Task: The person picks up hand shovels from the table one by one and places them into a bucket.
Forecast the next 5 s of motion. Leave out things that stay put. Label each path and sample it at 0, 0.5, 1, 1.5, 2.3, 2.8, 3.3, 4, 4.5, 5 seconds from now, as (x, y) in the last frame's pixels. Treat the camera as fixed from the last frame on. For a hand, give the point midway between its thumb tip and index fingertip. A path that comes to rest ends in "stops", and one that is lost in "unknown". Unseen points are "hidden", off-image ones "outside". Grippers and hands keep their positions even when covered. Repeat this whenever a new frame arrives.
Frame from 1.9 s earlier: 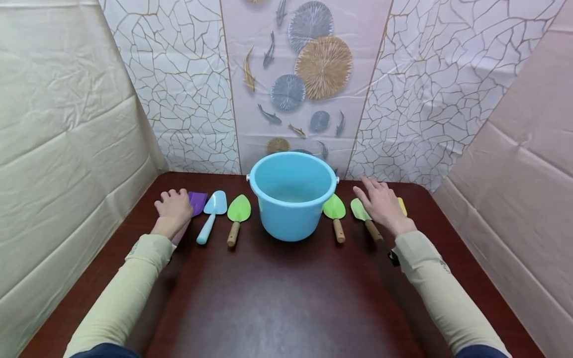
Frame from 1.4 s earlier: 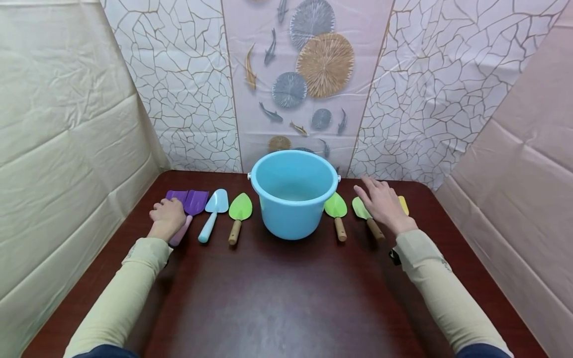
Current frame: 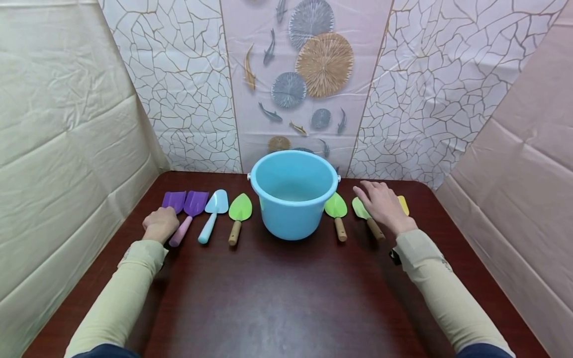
purple shovel with pink handle: (169, 209) (170, 209) (169, 208) (168, 207) (173, 198) (178, 192) (183, 187) (185, 185) (193, 179) (201, 173)
left hand: (179, 216) (181, 217) (181, 217) (180, 217) (183, 210) (187, 205) (190, 202) (193, 199) (196, 190) (204, 185)

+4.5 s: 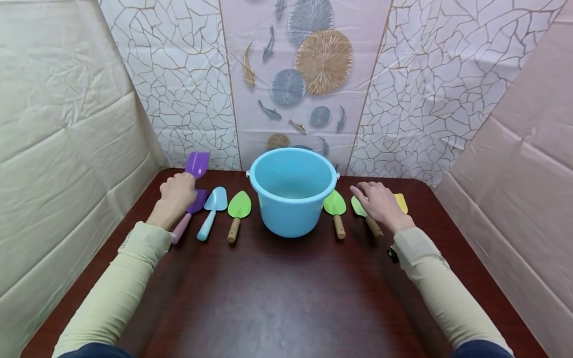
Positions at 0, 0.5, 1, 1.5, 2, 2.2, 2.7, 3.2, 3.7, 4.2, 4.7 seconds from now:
purple shovel with pink handle: (192, 176) (199, 170) (215, 164) (223, 160) (239, 156) (248, 155) (260, 157) (268, 160) (272, 165) (276, 168) (279, 173)
left hand: (195, 188) (203, 182) (215, 174) (223, 171) (239, 165) (249, 161) (260, 163) (269, 163) (275, 167) (278, 169) (279, 174)

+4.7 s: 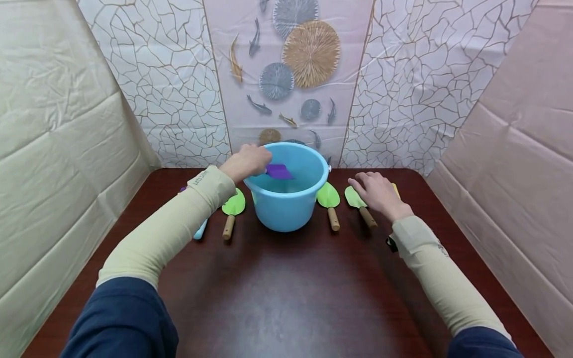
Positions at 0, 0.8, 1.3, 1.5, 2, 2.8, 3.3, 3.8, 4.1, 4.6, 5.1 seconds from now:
purple shovel with pink handle: (269, 169) (272, 178) (271, 181) (271, 181) (270, 182) (269, 183) (267, 184) (266, 185) (267, 187) (263, 186) (272, 190)
right hand: (357, 180) (357, 181) (357, 182) (357, 182) (359, 181) (360, 183) (360, 183) (362, 184) (365, 184) (364, 184) (376, 188)

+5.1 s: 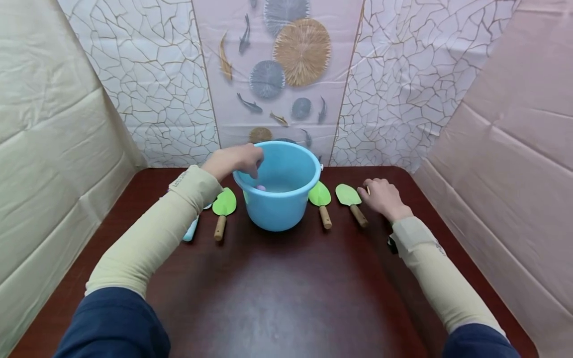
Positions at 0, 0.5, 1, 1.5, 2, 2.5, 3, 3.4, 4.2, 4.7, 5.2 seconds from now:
yellow shovel with wooden handle: (387, 193) (387, 193) (387, 193) (380, 204) (380, 203) (379, 200) (376, 186) (375, 182) (365, 167) (358, 157) (349, 150)
left hand: (259, 173) (233, 147) (192, 168) (187, 177) (188, 176) (187, 178) (187, 179) (186, 179) (191, 178) stops
right hand: (366, 186) (381, 197) (383, 202) (386, 209) (390, 210) (391, 205) (387, 193) (383, 187) (378, 175) (373, 167) (364, 157)

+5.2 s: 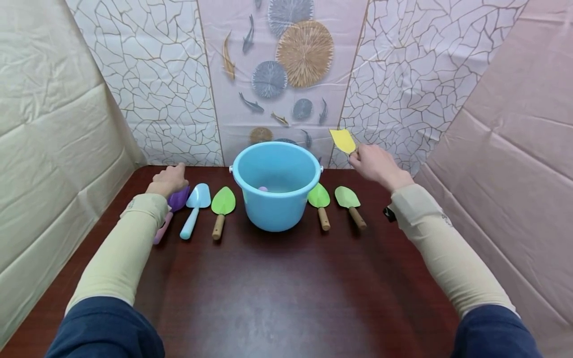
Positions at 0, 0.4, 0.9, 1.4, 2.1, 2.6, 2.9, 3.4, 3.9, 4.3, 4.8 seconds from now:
yellow shovel with wooden handle: (352, 153) (342, 149) (324, 150) (309, 157) (296, 171) (293, 174) (292, 177) (291, 180) (289, 184) (290, 187) (290, 188)
left hand: (191, 175) (192, 173) (191, 173) (187, 173) (184, 174) (180, 174) (180, 174) stops
right hand: (365, 160) (355, 156) (337, 155) (323, 161) (311, 170) (304, 174) (300, 179) (297, 183) (298, 185) stops

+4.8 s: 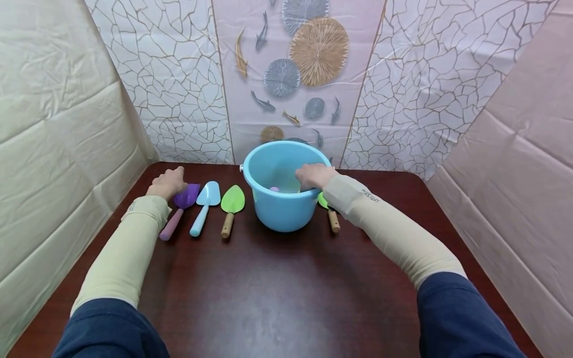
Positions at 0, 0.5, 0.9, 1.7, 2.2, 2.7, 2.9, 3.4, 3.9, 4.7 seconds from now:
left hand: (191, 177) (191, 178) (189, 179) (187, 180) (191, 183) (196, 193) (197, 199) (190, 209) (189, 216) (188, 206)
right hand: (309, 190) (309, 189) (308, 189) (307, 187) (310, 162) (335, 147) (343, 149) (353, 160) (360, 173) (361, 176)

